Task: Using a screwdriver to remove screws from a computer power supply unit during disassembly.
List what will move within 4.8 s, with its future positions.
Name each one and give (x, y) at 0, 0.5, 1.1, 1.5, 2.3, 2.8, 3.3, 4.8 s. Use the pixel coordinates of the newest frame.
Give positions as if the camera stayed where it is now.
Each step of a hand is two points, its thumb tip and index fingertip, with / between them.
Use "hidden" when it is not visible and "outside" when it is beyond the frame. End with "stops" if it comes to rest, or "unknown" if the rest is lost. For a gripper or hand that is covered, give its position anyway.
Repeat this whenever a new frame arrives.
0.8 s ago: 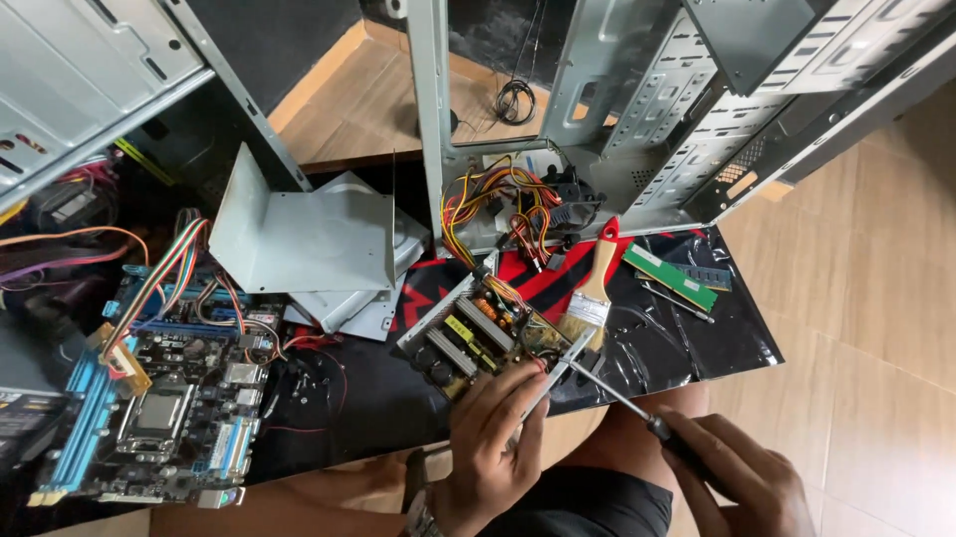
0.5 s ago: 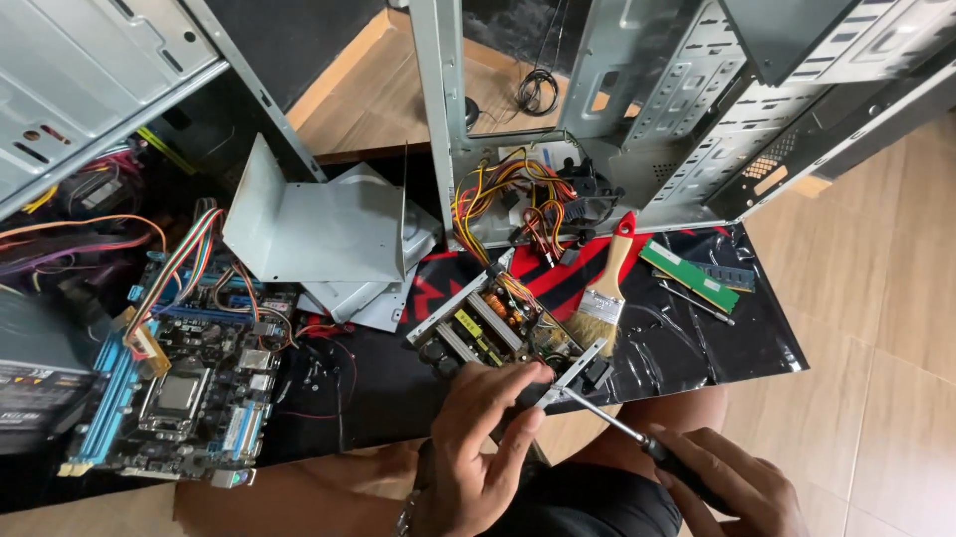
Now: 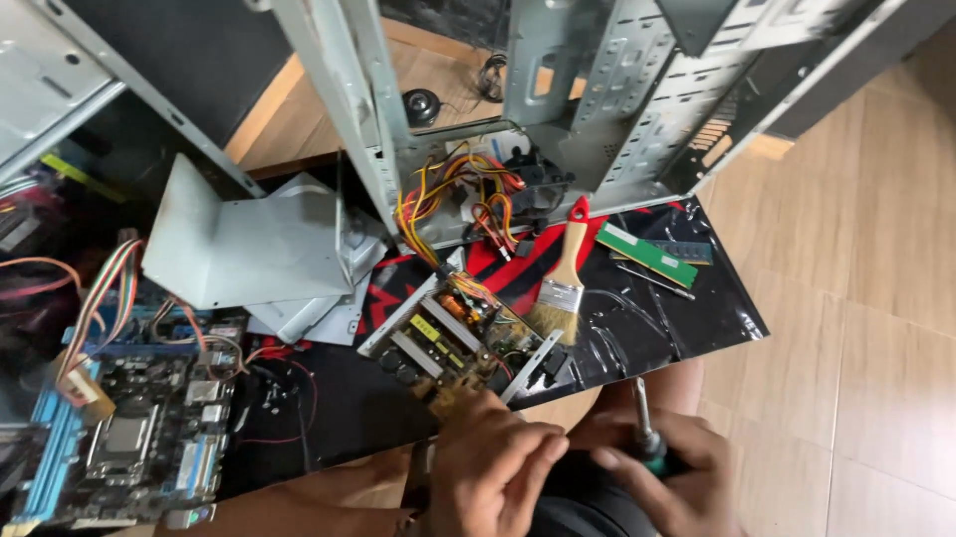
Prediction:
screwdriver with green and black handle: (647, 431) (632, 305) (663, 296) (660, 478) (632, 491) (629, 493) (618, 465) (601, 477)
left hand: (553, 438)/(555, 432) (524, 421)/(533, 393) (487, 426)/(468, 396) (464, 384)/(456, 406) (468, 380)/(449, 413) (474, 380)/(467, 392) (477, 381)/(463, 400) (479, 389)/(466, 383)
right hand: (595, 458)/(600, 430) (596, 328)/(614, 340) (649, 324)/(652, 320) (697, 527)/(675, 460) outside/(654, 469) (679, 506)/(643, 527) (654, 506)/(665, 444) (636, 494)/(631, 477)

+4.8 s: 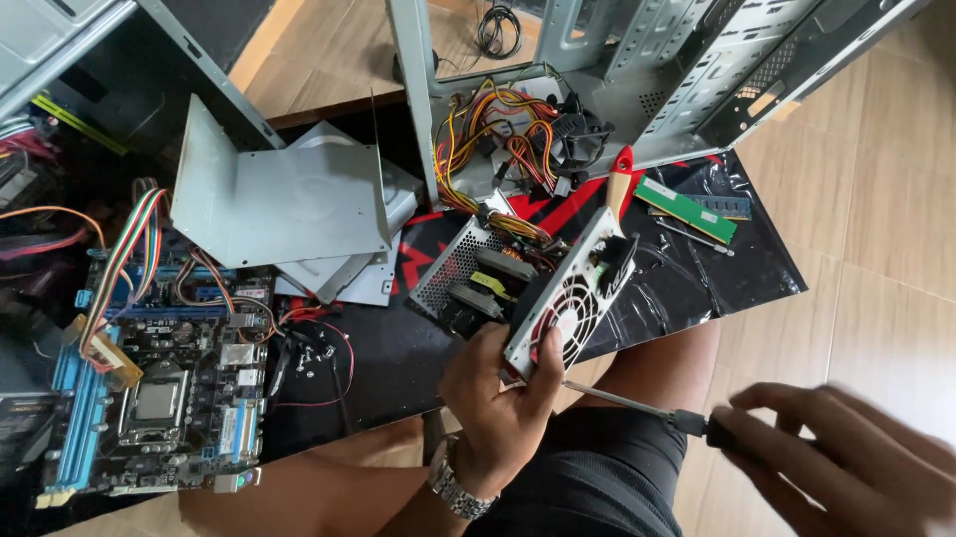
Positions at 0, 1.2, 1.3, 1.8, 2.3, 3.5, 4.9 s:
screwdriver with green and black handle: (683, 421) (615, 426) (613, 426) (682, 429) (659, 398) (734, 304) (683, 406)
open computer power supply unit: (523, 286) (517, 307) (519, 304) (515, 298) (515, 298) (466, 321) (527, 272)
left hand: (553, 336)/(536, 331) (530, 396)/(544, 392) (529, 394)/(541, 393) (589, 428)/(599, 438) (607, 420)/(625, 437) (421, 376)/(416, 328) (655, 292)/(636, 259)
right hand: (722, 436)/(718, 419) (626, 451)/(640, 422) (625, 452)/(638, 421) (675, 458)/(660, 437) (623, 423)/(635, 403) (746, 339)/(739, 335) (732, 451)/(712, 398)

